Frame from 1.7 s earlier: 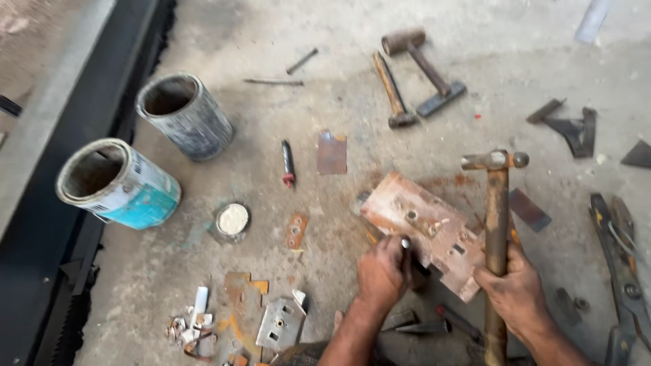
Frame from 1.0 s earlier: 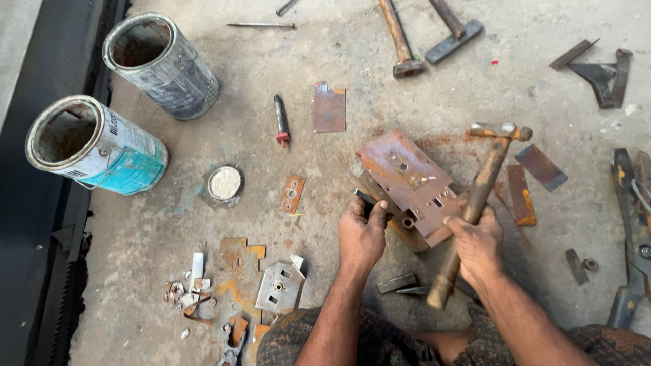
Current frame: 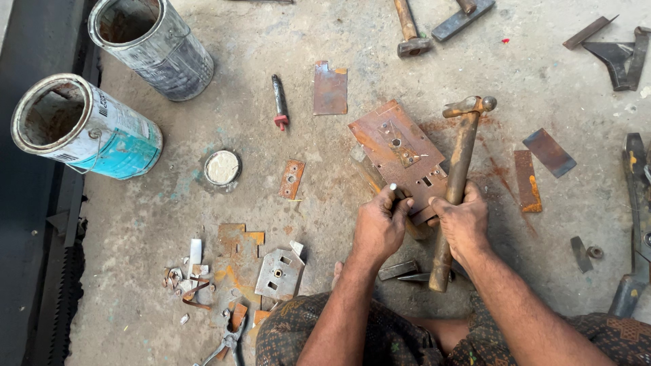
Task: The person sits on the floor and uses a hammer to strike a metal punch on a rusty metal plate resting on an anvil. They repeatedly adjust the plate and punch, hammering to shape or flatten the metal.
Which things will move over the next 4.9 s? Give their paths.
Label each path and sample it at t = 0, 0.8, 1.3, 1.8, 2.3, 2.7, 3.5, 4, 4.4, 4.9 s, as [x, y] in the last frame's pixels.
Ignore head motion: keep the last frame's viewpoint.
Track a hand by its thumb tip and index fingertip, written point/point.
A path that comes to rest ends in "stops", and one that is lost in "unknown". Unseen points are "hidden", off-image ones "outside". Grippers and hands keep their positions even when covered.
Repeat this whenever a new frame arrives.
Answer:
ball-peen hammer with wooden handle: [457, 181] [525, 206] [521, 216] [591, 204] [497, 213] [516, 217] [548, 236] [526, 205] stops
large rusty metal plate with holes: [402, 161] [413, 146] [413, 146] [413, 146] [413, 146] [413, 146] [413, 146] [412, 135] [433, 139] [590, 96]
steel punch: [396, 194] [402, 192] [413, 191] [415, 191] [411, 195] [409, 196] [408, 198] [405, 197] [439, 235] [488, 189]
left hand: [410, 201]/[408, 199] [411, 198]/[402, 194] [419, 195]/[412, 192] [416, 192]/[413, 190] [412, 197]/[410, 190] [410, 198]/[408, 191] [409, 200]/[402, 200] [408, 197]/[405, 188] [428, 229]/[430, 212] [443, 186]/[448, 182]
right hand: [433, 199]/[448, 185] [503, 235]/[530, 217] [545, 294]/[555, 223] [564, 265]/[564, 225] [539, 278]/[524, 213] [542, 285]/[532, 221] [534, 231]/[547, 206] [457, 192]/[445, 186] [450, 199]/[444, 175] [545, 184]/[541, 151]

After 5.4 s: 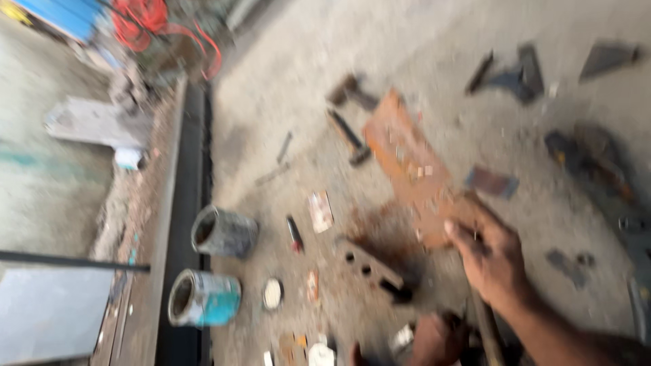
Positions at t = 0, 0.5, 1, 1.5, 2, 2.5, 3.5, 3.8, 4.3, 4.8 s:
ball-peen hammer with wooden handle: [484, 325] [484, 325] [484, 325] [518, 291] [461, 264] [382, 277] [367, 277] [377, 276] [469, 277] [452, 292]
large rusty metal plate with holes: [417, 171] [415, 179] [339, 314] [346, 309] [346, 321] [339, 326] [341, 326] [339, 325] [346, 323] [347, 324]
steel punch: [418, 305] [482, 330] [547, 354] stops
left hand: [471, 329]/[463, 330] [390, 298]/[372, 285] [342, 320]/[350, 312] [365, 304]/[372, 298] [380, 309]/[383, 306] stops
right hand: [450, 224]/[458, 195] [450, 237]/[451, 205] outside/[373, 329] [491, 284]/[507, 263] [464, 294]/[466, 264] [409, 296]/[398, 260] [390, 291]/[378, 258] [399, 292]/[390, 256] [460, 310]/[466, 278] [484, 312]/[491, 294]

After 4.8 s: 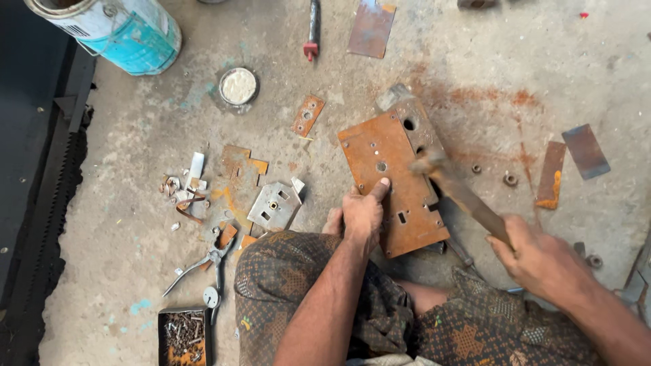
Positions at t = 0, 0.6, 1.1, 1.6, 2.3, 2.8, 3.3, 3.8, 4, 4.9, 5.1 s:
ball-peen hammer with wooden handle: [473, 206] [471, 204] [513, 196] [495, 216] [480, 225] [503, 226] [494, 220] [550, 195] [641, 181] [481, 213] [481, 211]
large rusty metal plate with holes: [392, 183] [391, 185] [376, 153] [375, 153] [374, 155] [374, 155] [373, 153] [384, 152] [445, 166] [403, 206] [396, 205]
left hand: [385, 180]/[379, 178] [385, 181]/[378, 178] [368, 150]/[359, 147] [367, 152]/[361, 146] [367, 156]/[360, 151] [367, 156]/[360, 153] [366, 155]/[361, 148] [384, 156]/[375, 147] [430, 191]/[428, 173] [380, 179]/[364, 173] [382, 178]/[380, 176]
right hand: [498, 241]/[513, 230] [493, 242]/[503, 221] [519, 246]/[538, 222] [508, 262]/[526, 236] [503, 267]/[517, 246] [512, 260]/[523, 240] [515, 262]/[528, 240] [534, 244]/[553, 234] [563, 228]/[581, 223] [444, 231]/[456, 220] [451, 231]/[458, 223]

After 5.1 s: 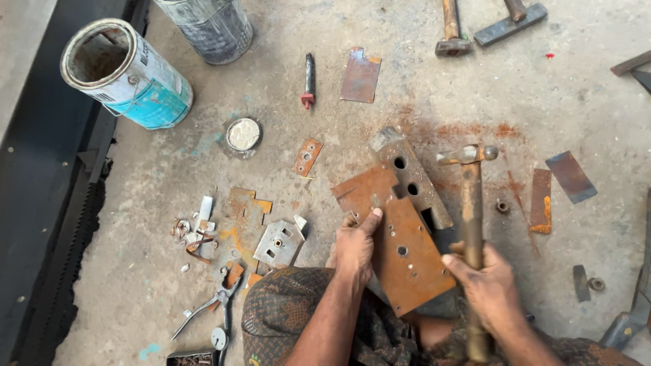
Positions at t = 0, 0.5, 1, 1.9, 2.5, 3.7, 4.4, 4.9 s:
ball-peen hammer with wooden handle: [473, 239] [470, 201] [499, 195] [461, 209] [480, 225] [459, 235] [491, 218] [489, 226]
large rusty metal plate with holes: [394, 237] [400, 243] [401, 245] [396, 229] [390, 212] [389, 211] [364, 175] [366, 176]
left hand: [378, 212]/[376, 210] [379, 209]/[381, 213] [380, 210]/[383, 213] [375, 197]/[372, 201] [371, 181]/[371, 184] [372, 202]/[364, 209] [375, 190]/[370, 187] [376, 191]/[371, 190]
right hand: [448, 260]/[454, 251] [480, 250]/[493, 210] [481, 240]/[507, 195] [481, 246]/[484, 204] [506, 273]/[508, 230] [486, 279]/[479, 234] [513, 275]/[523, 233] [502, 274]/[510, 226]

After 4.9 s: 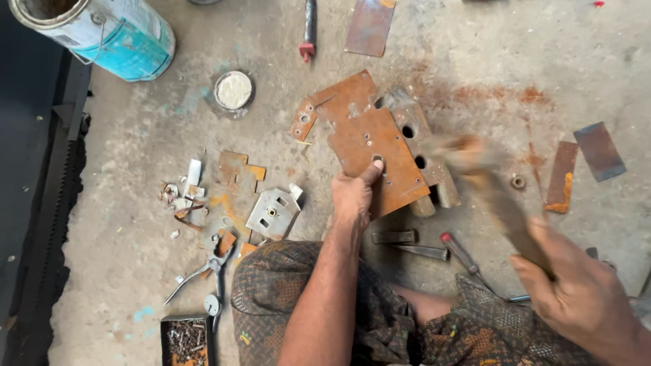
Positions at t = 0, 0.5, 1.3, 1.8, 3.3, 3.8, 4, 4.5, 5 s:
ball-peen hammer with wooden handle: [503, 211] [474, 220] [539, 178] [541, 196] [541, 196] [541, 196] [541, 196] [549, 194] [520, 165]
large rusty metal plate with holes: [369, 145] [368, 145] [350, 133] [320, 97] [483, 218] [423, 184] stops
iron anvil block with holes: [418, 151] [418, 151] [418, 151] [418, 151] [444, 146] stops
left hand: [379, 163]/[374, 161] [379, 164]/[372, 160] [358, 164]/[354, 152] [339, 129]/[336, 122] [415, 187]/[440, 167] [400, 146]/[387, 128] [422, 163]/[386, 143] [432, 163]/[415, 156] [434, 164]/[415, 152]
right hand: [508, 260]/[525, 211] [497, 265]/[499, 216] [535, 215]/[552, 179] [459, 211]/[490, 176] [550, 160]/[501, 168] [443, 211]/[455, 182] [457, 206]/[470, 180] [534, 214]/[553, 188] [514, 211]/[532, 173]

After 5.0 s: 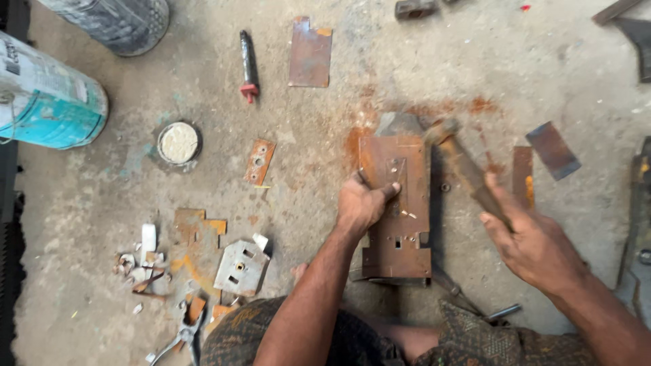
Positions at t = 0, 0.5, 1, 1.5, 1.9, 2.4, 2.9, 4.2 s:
ball-peen hammer with wooden handle: [478, 188] [453, 180] [430, 166] [423, 162] [500, 211] [478, 213] [479, 242] [515, 208]
large rusty metal plate with holes: [395, 205] [396, 206] [404, 206] [407, 207] [390, 191] [390, 186] [391, 147] [413, 169]
left hand: [398, 187]/[379, 176] [399, 186]/[382, 172] [412, 192]/[359, 157] [412, 188]/[358, 155] [390, 170]/[371, 161] [390, 168]/[369, 162] [393, 129]/[373, 123] [416, 161]/[369, 136]
right hand: [483, 225]/[494, 182] [463, 215]/[469, 168] [439, 204]/[448, 160] [430, 196]/[435, 147] [503, 247]/[515, 195] [496, 256]/[501, 216] [513, 288]/[506, 239] [519, 247]/[526, 216]

